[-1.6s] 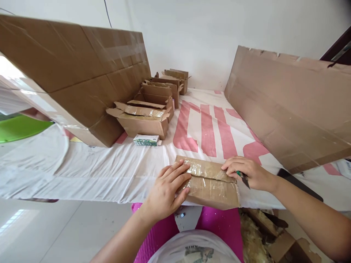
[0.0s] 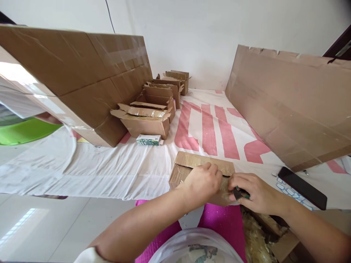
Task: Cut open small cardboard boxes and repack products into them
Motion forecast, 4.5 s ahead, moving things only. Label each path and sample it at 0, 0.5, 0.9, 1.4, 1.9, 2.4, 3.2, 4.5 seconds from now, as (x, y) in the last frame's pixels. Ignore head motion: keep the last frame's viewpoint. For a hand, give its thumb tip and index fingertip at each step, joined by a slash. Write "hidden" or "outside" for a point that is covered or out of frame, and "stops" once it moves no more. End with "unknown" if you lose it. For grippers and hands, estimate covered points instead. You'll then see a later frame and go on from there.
small cardboard box with notched flaps: (203, 178) (202, 177) (205, 180) (205, 180) (205, 180) (205, 180) (203, 196) (205, 197)
green utility knife: (242, 193) (256, 189) (240, 234) (233, 245) (247, 175) (247, 183) (256, 197) (256, 197)
left hand: (215, 180)/(215, 182) (217, 184)/(218, 185) (223, 227)/(214, 223) (219, 239)/(214, 227) (198, 213)/(199, 222) (164, 194)/(163, 205) (164, 199)/(177, 194) (169, 196)/(181, 198)
right hand: (232, 198)/(231, 195) (236, 193)/(236, 186) (230, 226)/(226, 230) (228, 233)/(217, 228) (244, 175)/(245, 168) (242, 180)/(238, 174) (234, 208)/(226, 197) (204, 183)/(196, 171)

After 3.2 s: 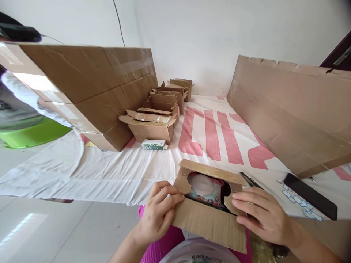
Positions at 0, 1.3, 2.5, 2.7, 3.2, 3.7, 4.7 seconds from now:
left hand: (171, 203)/(184, 199) (176, 200)/(187, 203) (177, 198)/(190, 197) (177, 198)/(189, 197) (177, 196)/(187, 196) (179, 195)/(188, 197) (180, 195)/(188, 196)
right hand: (241, 214)/(233, 202) (209, 188)/(201, 176) (196, 171)/(199, 175) (194, 173)/(196, 174) (198, 171)/(198, 173) (194, 172)/(195, 173) (196, 173)/(194, 173)

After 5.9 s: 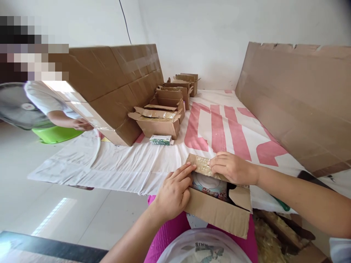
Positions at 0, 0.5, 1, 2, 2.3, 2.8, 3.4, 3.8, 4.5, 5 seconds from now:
small cardboard box with notched flaps: (219, 194) (217, 192) (221, 188) (215, 187) (216, 186) (216, 187) (213, 187) (214, 185) (210, 182) (214, 185)
pink wet wipes pack: (210, 186) (210, 186) (210, 186) (210, 186) (210, 186) (210, 186) (210, 186) (210, 186) (202, 180) (202, 184)
left hand: (183, 190)/(192, 190) (184, 188)/(191, 189) (211, 231)/(204, 180) (167, 178)/(166, 163) (176, 174)/(184, 174) (190, 184)/(185, 165) (176, 170)/(173, 159) (174, 177)/(184, 167) (188, 205)/(179, 203) (187, 207)/(179, 205)
right hand: (214, 172)/(211, 175) (241, 175)/(233, 177) (259, 228)/(248, 216) (236, 197)/(235, 193) (250, 187)/(242, 179) (238, 204)/(239, 162) (240, 210)/(239, 164) (239, 209)/(238, 160) (218, 191)/(212, 170) (211, 192)/(213, 181)

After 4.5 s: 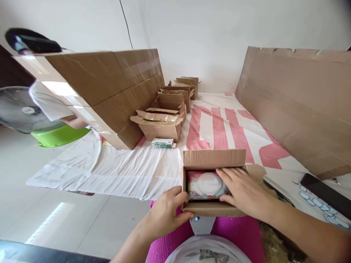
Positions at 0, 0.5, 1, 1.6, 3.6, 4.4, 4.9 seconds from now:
small cardboard box with notched flaps: (215, 186) (218, 190) (216, 186) (217, 187) (154, 176) (154, 165) (154, 165)
pink wet wipes pack: (207, 185) (207, 189) (205, 188) (204, 192) (231, 206) (230, 192) (229, 190)
left hand: (193, 211)/(184, 209) (193, 213)/(184, 211) (196, 210)/(189, 203) (200, 216)/(190, 204) (128, 203)/(127, 194) (206, 186)/(211, 174) (206, 184)/(211, 178)
right hand: (223, 196)/(216, 174) (216, 197)/(218, 185) (213, 198)/(212, 176) (211, 195)/(209, 174) (235, 198)/(236, 176) (236, 191)/(238, 172) unknown

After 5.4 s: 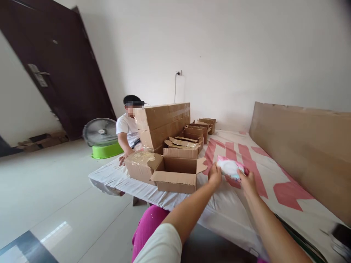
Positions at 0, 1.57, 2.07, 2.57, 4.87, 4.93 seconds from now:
pink wet wipes pack: (230, 169) (225, 207) (206, 216) hidden hidden (180, 165)
left hand: (218, 167)/(219, 165) (213, 218)/(208, 195) (197, 227)/(190, 197) unknown
right hand: (237, 169)/(242, 166) (230, 214)/(236, 200) (227, 229)/(225, 207) (222, 224)/(220, 216) (221, 223)/(224, 229) (221, 222)/(224, 229)

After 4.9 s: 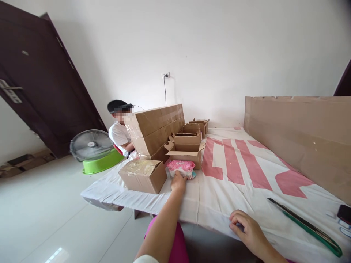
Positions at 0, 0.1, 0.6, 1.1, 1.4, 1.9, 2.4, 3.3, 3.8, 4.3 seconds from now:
small cardboard box with yellowish tape: (143, 175) (143, 175) (143, 175) (148, 178) (146, 180) (148, 191) (191, 201) (238, 202) (235, 191) (241, 198)
right hand: (230, 223)/(234, 230) (230, 223)/(234, 230) (231, 224)/(235, 230) (230, 221)/(234, 228) (221, 216)/(220, 213) (187, 215)/(188, 192) (211, 211)/(218, 189) unknown

